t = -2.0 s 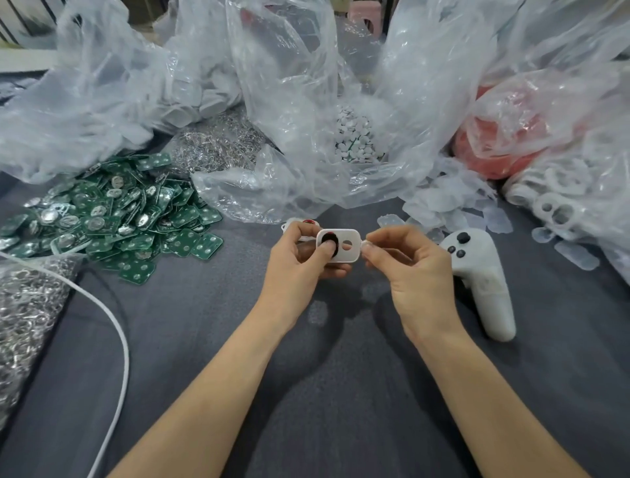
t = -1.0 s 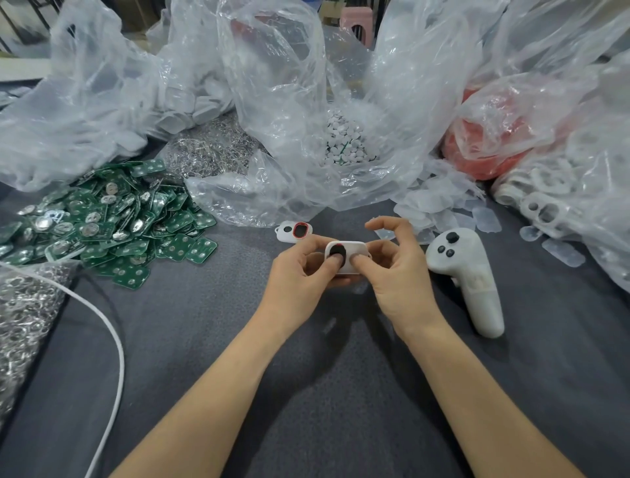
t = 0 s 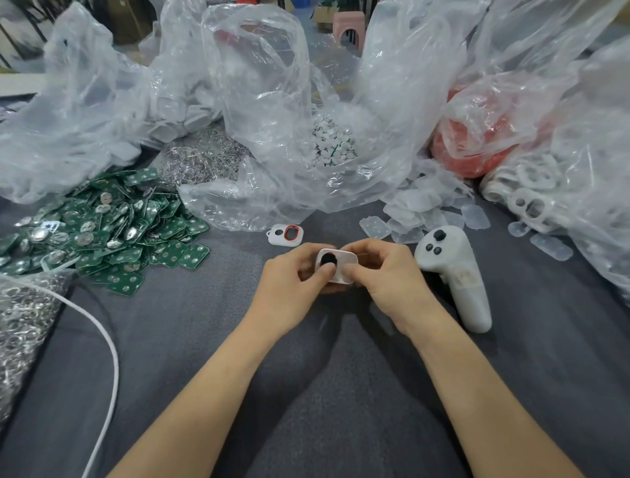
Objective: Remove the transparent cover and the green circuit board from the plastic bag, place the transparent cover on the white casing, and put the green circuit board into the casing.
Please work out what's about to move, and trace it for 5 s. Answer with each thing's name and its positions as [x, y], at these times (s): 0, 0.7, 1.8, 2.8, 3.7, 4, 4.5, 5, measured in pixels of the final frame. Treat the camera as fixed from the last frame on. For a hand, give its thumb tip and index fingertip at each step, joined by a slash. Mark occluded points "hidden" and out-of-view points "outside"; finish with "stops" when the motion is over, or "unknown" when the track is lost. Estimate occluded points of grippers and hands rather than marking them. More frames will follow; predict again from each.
white casing with red-rimmed window: [337, 266] [336, 273] [339, 276] [337, 278] [337, 278] [335, 278] [346, 284] [346, 284]
transparent cover: hidden hidden [373, 229] [358, 256] [360, 253] [351, 265] [347, 281] [346, 282]
left hand: [330, 267]/[338, 252] [341, 293]/[333, 249] [358, 279]/[316, 224] [333, 258]/[330, 216] [329, 272]/[324, 240] [335, 293]/[324, 255] [343, 298]/[338, 264] [344, 298]/[337, 264]
right hand: [342, 271]/[336, 257] [344, 279]/[343, 268] [370, 214]/[371, 206] [359, 251]/[364, 237] [368, 249]/[364, 240] [360, 258]/[351, 250] [354, 271]/[351, 261] [350, 272]/[348, 267]

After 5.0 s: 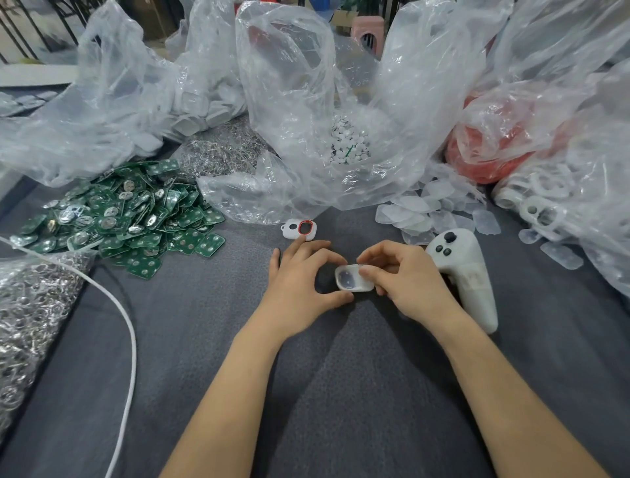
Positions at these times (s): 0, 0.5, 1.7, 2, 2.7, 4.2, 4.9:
white casing with red-rimmed window: [354, 279] [352, 280] [353, 272] [355, 274] [323, 263] [326, 261] [345, 279]
transparent cover: [354, 277] [352, 278] [353, 270] [355, 272] [323, 261] [326, 260] [345, 278]
green circuit board: hidden hidden hidden hidden hidden [361, 239] [374, 251]
left hand: [352, 292]/[347, 259] [347, 276]/[346, 256] [348, 279]/[351, 269] [353, 281]/[354, 257] [209, 220]/[200, 208] [323, 227]/[341, 227] [335, 284]/[347, 244]
right hand: [359, 268]/[358, 262] [357, 271]/[349, 255] [369, 265]/[360, 265] [372, 267]/[358, 259] [344, 280]/[327, 258] [374, 238]/[370, 226] [374, 252]/[375, 233]

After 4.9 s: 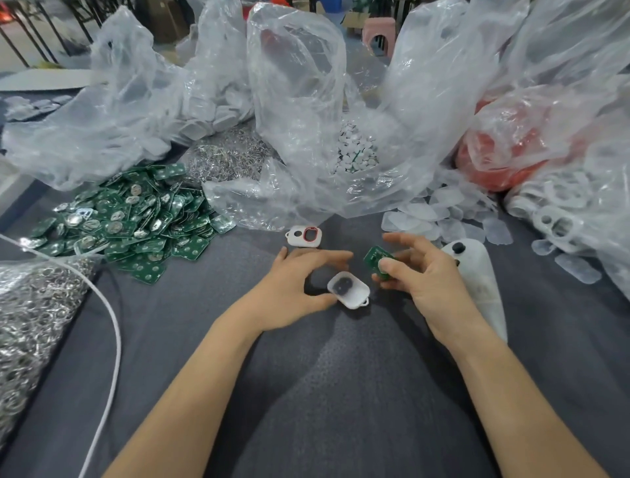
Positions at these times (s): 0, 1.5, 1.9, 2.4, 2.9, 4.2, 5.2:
white casing with red-rimmed window: [348, 290] [359, 297] [362, 297] [362, 297] [363, 297] [360, 299] [361, 284]
green circuit board: [379, 261] [368, 287] [365, 292] [367, 290] [365, 293] [361, 299] [361, 282]
left hand: [338, 293]/[352, 253] [359, 308]/[356, 277] [364, 309]/[358, 280] [365, 308]/[358, 280] [366, 310]/[358, 279] [363, 289]/[349, 284] [363, 283]/[358, 275]
right hand: [380, 262]/[380, 243] [374, 275]/[370, 271] [369, 276]/[364, 274] [373, 278]/[367, 277] [369, 277]/[361, 278] [365, 284]/[363, 279] [368, 282]/[360, 267]

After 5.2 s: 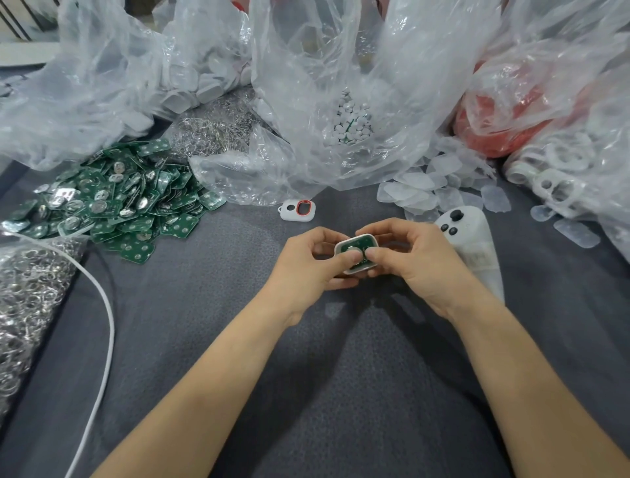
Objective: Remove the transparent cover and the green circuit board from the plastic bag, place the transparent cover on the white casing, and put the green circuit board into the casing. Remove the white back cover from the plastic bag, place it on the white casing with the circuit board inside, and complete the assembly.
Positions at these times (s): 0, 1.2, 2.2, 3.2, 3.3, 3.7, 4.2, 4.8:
white casing with red-rimmed window: [356, 254] [352, 251] [133, 194] [134, 196] [128, 193] stops
green circuit board: [356, 253] [352, 250] [132, 191] [133, 193] [127, 191] stops
clear plastic bag of translucent parts: [74, 101] [74, 101] [44, 93] [66, 111] [64, 106] stops
clear plastic bag of white back covers: [205, 61] [205, 61] [205, 61] [205, 61] [205, 61] [184, 36] [184, 63] [191, 69]
left hand: [358, 254]/[354, 246] [354, 249]/[361, 241] [127, 182]/[140, 182] [130, 187]/[138, 184] [123, 187]/[137, 185] stops
right hand: [364, 253]/[356, 237] [360, 245]/[353, 228] [62, 42]/[67, 59] [88, 66]/[84, 85] [121, 9]/[118, 6] [192, 61]/[198, 73] [217, 14]/[212, 19] [232, 68]/[229, 75]

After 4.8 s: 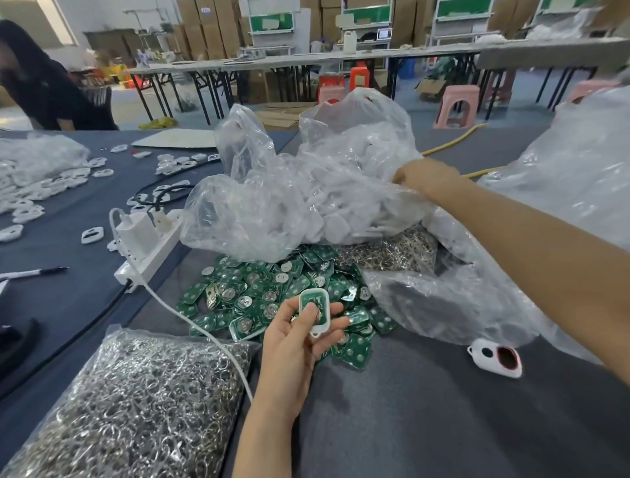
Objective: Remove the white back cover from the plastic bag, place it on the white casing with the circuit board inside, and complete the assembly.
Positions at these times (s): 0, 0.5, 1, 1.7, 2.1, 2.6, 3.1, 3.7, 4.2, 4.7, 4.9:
white casing with red-rimmed window: [314, 311] [315, 331] outside outside outside outside outside outside outside outside outside
green circuit board: [314, 309] [315, 330] outside outside outside outside outside outside outside hidden hidden
white back cover: hidden [519, 60] outside outside outside outside outside stops
left hand: [314, 305]/[319, 297] [321, 321]/[319, 310] outside/[591, 474] outside/[549, 430] outside/[550, 439] outside outside/[558, 477] outside outside outside outside
right hand: [405, 182]/[394, 185] [554, 27]/[531, 45] outside outside/[593, 434] outside/[588, 431] [607, 467]/[592, 440] outside/[570, 475] outside outside/[567, 474] outside/[571, 471] outside/[601, 477]

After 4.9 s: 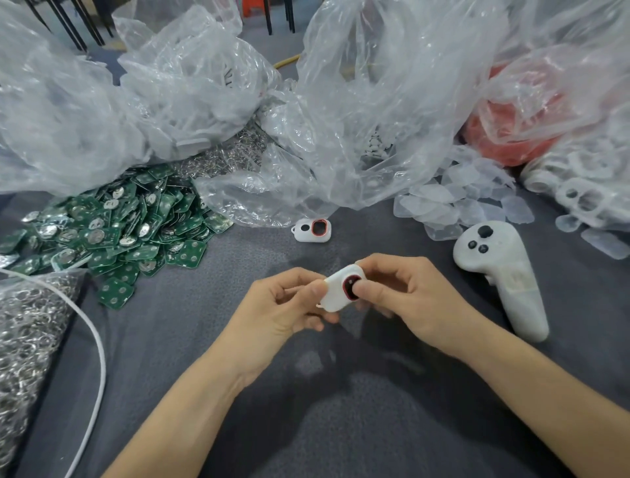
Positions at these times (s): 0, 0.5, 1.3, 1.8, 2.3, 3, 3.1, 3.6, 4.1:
white casing with red-rimmed window: [342, 288] [344, 282] [343, 278] [356, 296] [341, 297] [341, 303] [339, 301] [342, 305] [314, 287]
green circuit board: hidden hidden hidden [356, 293] [341, 294] [341, 300] [338, 298] [341, 304] [315, 285]
left hand: [328, 291]/[336, 292] [340, 295]/[346, 278] [342, 295]/[342, 272] [348, 292]/[345, 289] [342, 305]/[341, 289] [340, 310]/[350, 293] [340, 309]/[348, 291] [345, 312]/[354, 297] [309, 287]/[323, 269]
right hand: [348, 287]/[341, 284] [368, 282]/[347, 283] [374, 276]/[350, 276] [373, 286]/[359, 281] [351, 294]/[345, 280] [346, 295]/[344, 290] [346, 294]/[343, 288] [341, 293]/[347, 294] [367, 288]/[366, 259]

